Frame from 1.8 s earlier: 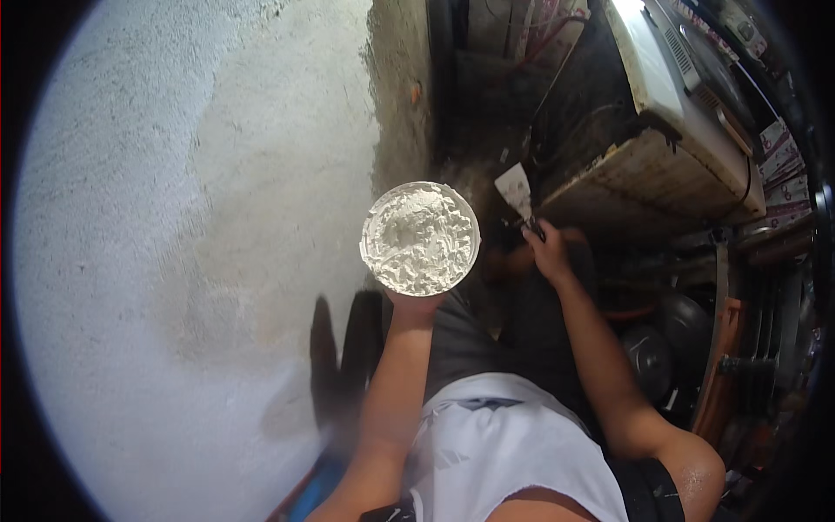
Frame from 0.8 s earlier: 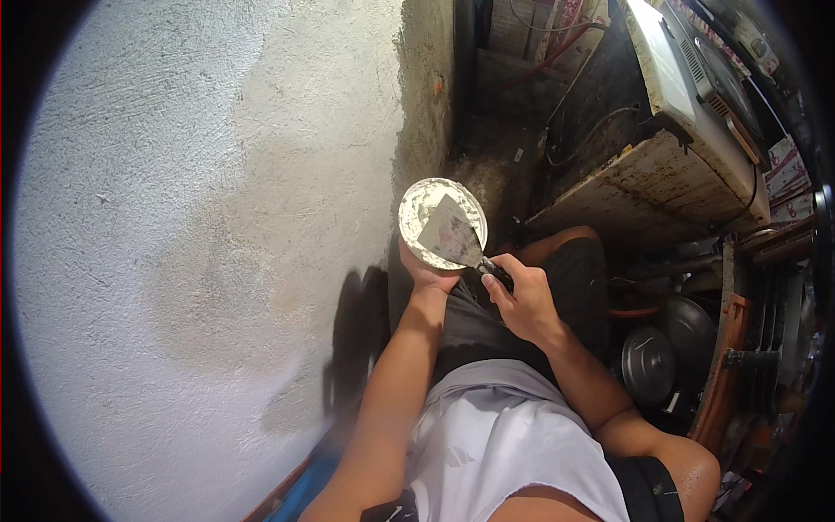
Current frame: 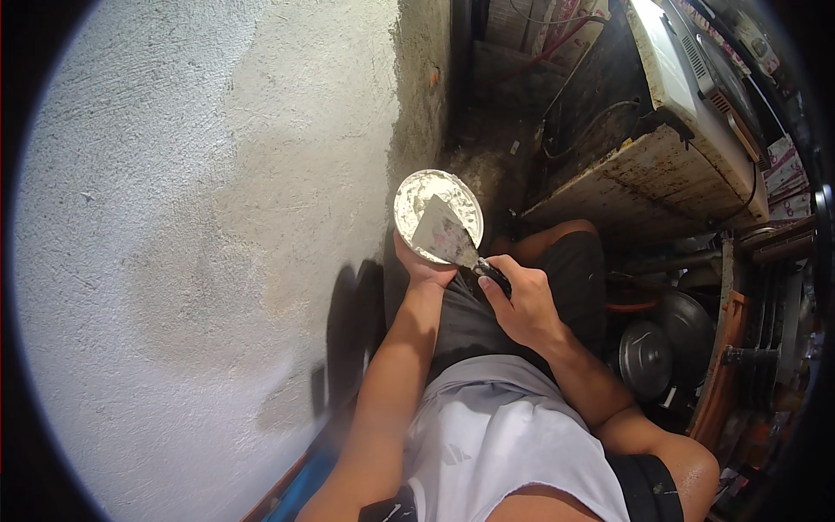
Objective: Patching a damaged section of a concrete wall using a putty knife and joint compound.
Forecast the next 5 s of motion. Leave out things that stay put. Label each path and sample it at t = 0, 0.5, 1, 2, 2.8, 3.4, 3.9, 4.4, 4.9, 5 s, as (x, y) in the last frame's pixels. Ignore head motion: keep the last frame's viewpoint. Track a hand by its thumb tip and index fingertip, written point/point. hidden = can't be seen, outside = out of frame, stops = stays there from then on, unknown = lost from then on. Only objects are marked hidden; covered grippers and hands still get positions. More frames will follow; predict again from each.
round tub of white joint compound: (434, 215) (438, 210) (443, 206) (458, 201) (437, 205) (451, 203) (461, 198) (442, 208) (464, 201) (465, 201)
black-handled putty knife: (457, 243) (455, 240) (461, 239) (483, 230) (453, 224) (470, 225) (491, 217) (459, 230) (485, 225) (486, 223)
right hand: (485, 280)/(490, 263) (487, 273)/(492, 258) (496, 273)/(499, 253) (516, 260)/(516, 242) (486, 259)/(488, 242) (501, 258)/(504, 240) (518, 247)/(520, 236) (486, 262)/(490, 250) (513, 257)/(516, 245) (514, 256)/(516, 244)

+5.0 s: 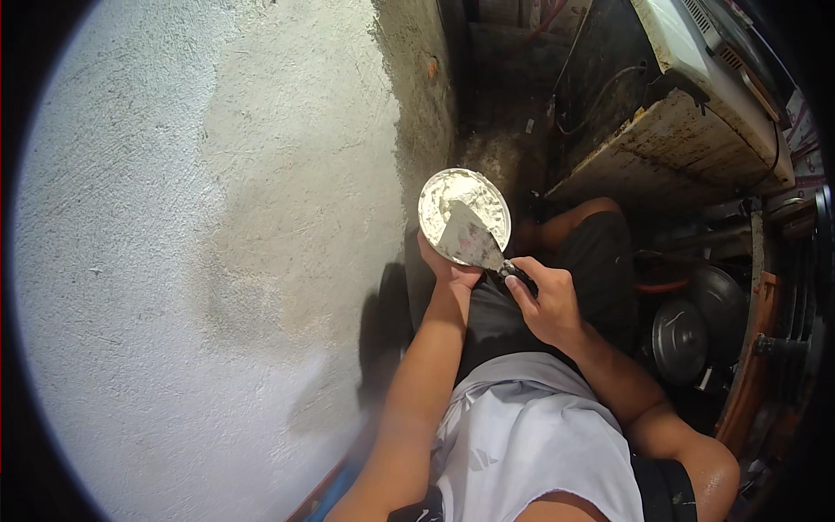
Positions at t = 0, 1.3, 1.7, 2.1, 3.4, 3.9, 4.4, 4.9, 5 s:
round tub of white joint compound: (465, 217) (478, 223) (459, 219) (449, 199) (457, 190) (461, 193) (470, 182) (460, 189) (461, 193)
black-handled putty knife: (480, 247) (566, 107) (492, 45) (425, 17) (404, 9) (443, 0) (413, 1) outside (402, 5)
left hand: (418, 220)/(452, 195) (437, 225)/(465, 199) (420, 213)/(444, 196) (404, 189)/(434, 175) (411, 184)/(439, 166) (416, 178)/(445, 172) (431, 161)/(456, 164) (417, 181)/(444, 166) (418, 181)/(443, 170)
right hand: (511, 279)/(514, 265) (608, 147)/(572, 145) (518, 74)/(499, 69) (437, 39)/(438, 28) (417, 30)/(418, 22) (462, 17)/(442, 21) (424, 17)/(425, 3) (433, 12)/outside (425, 17)/(422, 1)

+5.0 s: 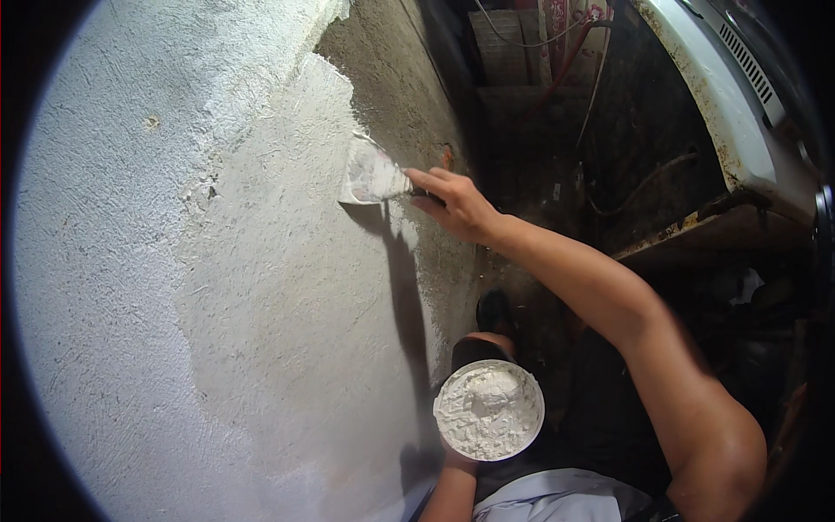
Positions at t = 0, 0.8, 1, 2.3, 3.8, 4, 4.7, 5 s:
round tub of white joint compound: (489, 410) (470, 403) (462, 410) (479, 427) (478, 392) (474, 378) (492, 390) (483, 386)
black-handled putty knife: (388, 180) (381, 173) (397, 166) (392, 140) (399, 151) (389, 156) (400, 164) (413, 175)
left hand: (443, 400)/(470, 379) (426, 391)/(455, 374) (413, 400)/(440, 381) (431, 419)/(460, 395) (430, 385)/(458, 364) (424, 370)/(452, 348) (443, 380)/(470, 362) unknown
right hand: (425, 197)/(417, 168) (416, 171)/(392, 150) (428, 167)/(411, 145) (426, 174)/(416, 143) (425, 186)/(422, 155) (415, 187)/(407, 150) (430, 186)/(422, 153) (445, 197)/(433, 169)

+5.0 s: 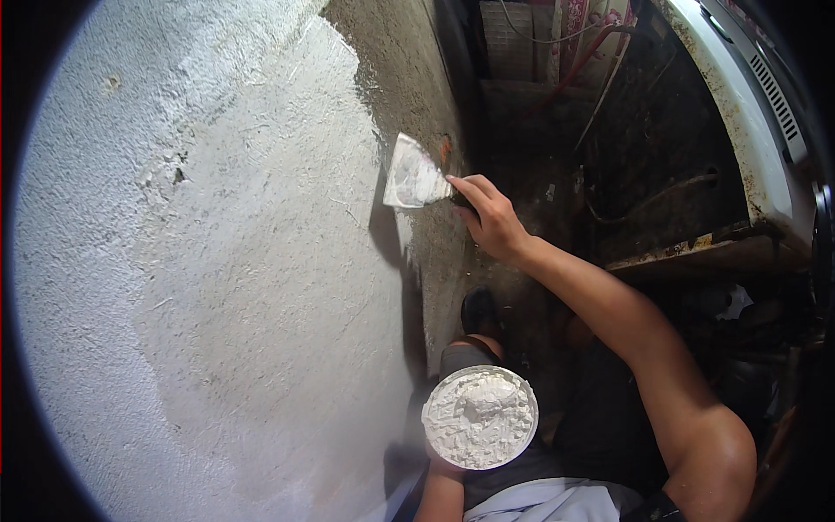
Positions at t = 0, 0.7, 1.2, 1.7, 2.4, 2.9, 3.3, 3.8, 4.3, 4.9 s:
round tub of white joint compound: (492, 416) (473, 408) (476, 410) (499, 469) (474, 497) (471, 504) (462, 514) (450, 521) outside outside
black-handled putty knife: (427, 181) (431, 190) (423, 172) (548, 326) (510, 511) outside outside (484, 520) outside outside
right hand: (462, 209)/(452, 176) (461, 206)/(451, 182) (457, 190)/(446, 167) (585, 347)/(579, 337) outside/(545, 516) outside outside outside/(516, 520) outside outside

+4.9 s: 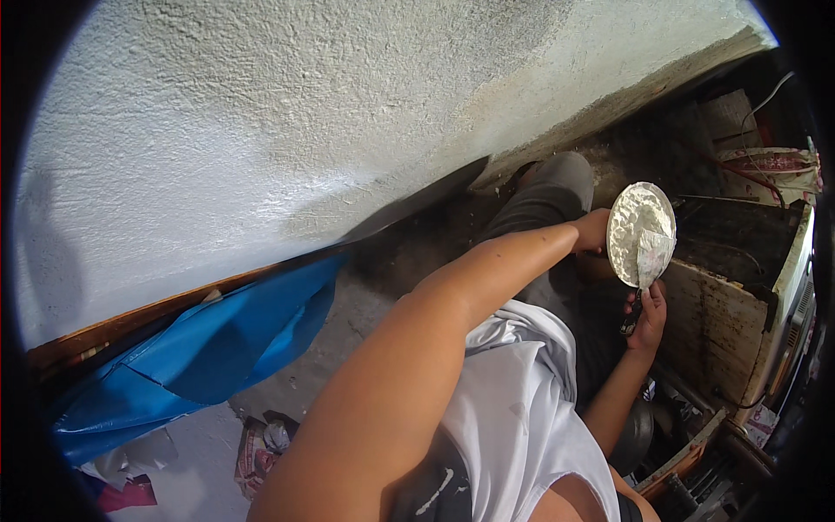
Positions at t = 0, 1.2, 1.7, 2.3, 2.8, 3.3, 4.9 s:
round tub of white joint compound: (641, 235) (682, 242) (680, 210) (683, 222) (686, 219) (704, 199) (695, 169)
black-handled putty knife: (650, 264) (682, 271) (683, 240) (686, 254) (691, 252) (711, 231) (734, 227)
left hand: (630, 231)/(635, 232) (590, 282)/(590, 275) (323, 415)/(325, 401) (523, 224)/(497, 247) (607, 290)/(614, 253) (679, 147)/(702, 172) (687, 144)/(701, 150)
right hand: (648, 286)/(645, 272) (673, 297)/(668, 278) (675, 269)/(672, 250) (677, 281)/(675, 262) (687, 279)/(685, 262) (714, 251)/(704, 235) (736, 256)/(739, 252)

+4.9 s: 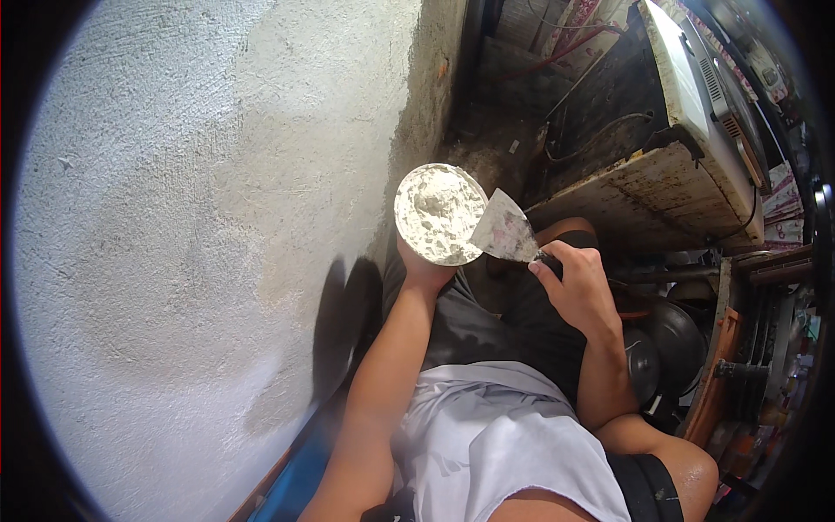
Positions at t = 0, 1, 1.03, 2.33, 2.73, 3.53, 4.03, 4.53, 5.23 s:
round tub of white joint compound: (442, 214) (449, 219) (448, 220) (466, 204) (487, 196) (500, 190) (482, 193) (481, 189) (501, 110)
black-handled putty knife: (514, 236) (493, 254) (492, 254) (548, 207) (571, 195) (568, 196) (571, 187) (583, 160) (501, 23)
left hand: (410, 209)/(437, 185) (411, 209)/(448, 187) (410, 209)/(448, 187) (425, 198)/(461, 176) (448, 187)/(484, 166) (464, 180)/(496, 162) (444, 187)/(477, 167) (463, 189)/(481, 164) (471, 99)/(494, 96)
right hand: (537, 265)/(546, 249) (518, 276)/(526, 272) (518, 277)/(524, 276) (577, 234)/(557, 256) (591, 216)/(575, 234) (581, 218)/(586, 218) (594, 212)/(575, 236) (607, 193)/(581, 192) (515, 39)/(514, 31)

